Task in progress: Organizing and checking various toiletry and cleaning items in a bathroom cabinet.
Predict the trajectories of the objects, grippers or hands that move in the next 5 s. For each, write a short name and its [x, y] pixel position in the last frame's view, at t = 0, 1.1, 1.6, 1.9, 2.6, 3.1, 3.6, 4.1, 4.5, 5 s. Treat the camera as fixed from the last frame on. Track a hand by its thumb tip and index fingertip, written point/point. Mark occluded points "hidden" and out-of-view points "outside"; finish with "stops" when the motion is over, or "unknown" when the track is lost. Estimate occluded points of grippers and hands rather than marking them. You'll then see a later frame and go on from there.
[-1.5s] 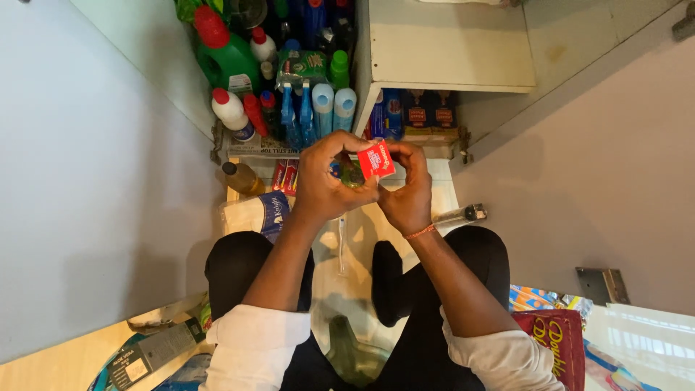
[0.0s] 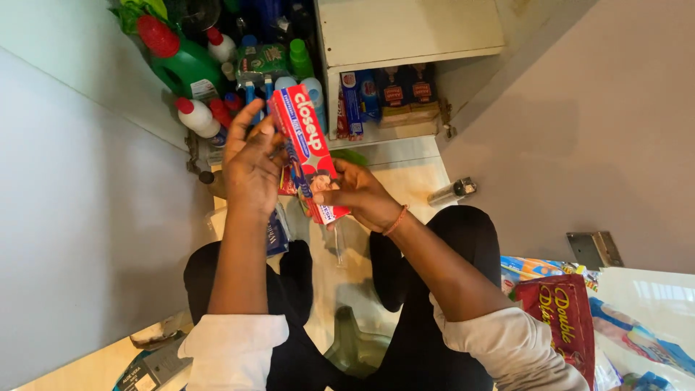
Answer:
red Closeup toothpaste box: [307, 152] [324, 171] [361, 138] [373, 152] [345, 124] stops
left hand: [262, 127]/[258, 104] [317, 149]/[291, 125] [351, 155]/[350, 139] [361, 179]/[359, 165] [342, 157]/[339, 144] [344, 158]/[339, 139] [334, 151]/[332, 143] [300, 156]/[308, 145] [295, 180]/[301, 171] [286, 171]/[291, 162]
right hand: [316, 201]/[307, 171] [332, 209]/[332, 193] [361, 179]/[358, 158] [369, 183]/[372, 168] [346, 139]/[353, 124] [356, 139]/[350, 124] [366, 134]/[362, 120] [377, 135]/[370, 124] [374, 160]/[370, 156] [349, 174]/[346, 169]

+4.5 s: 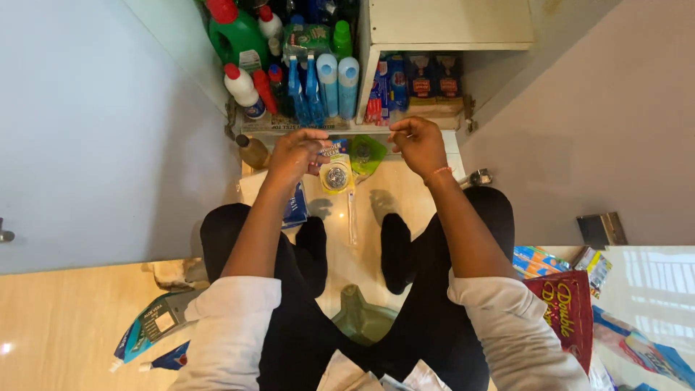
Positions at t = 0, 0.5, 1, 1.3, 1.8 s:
left hand: [318, 144]/[325, 138] [310, 137]/[315, 128] [256, 124]/[260, 118] [246, 129]/[251, 121] [265, 131]/[268, 126]
right hand: [396, 135]/[392, 131] [370, 146]/[367, 142] [324, 157]/[324, 150] [305, 176]/[306, 163] [293, 216]/[307, 209]

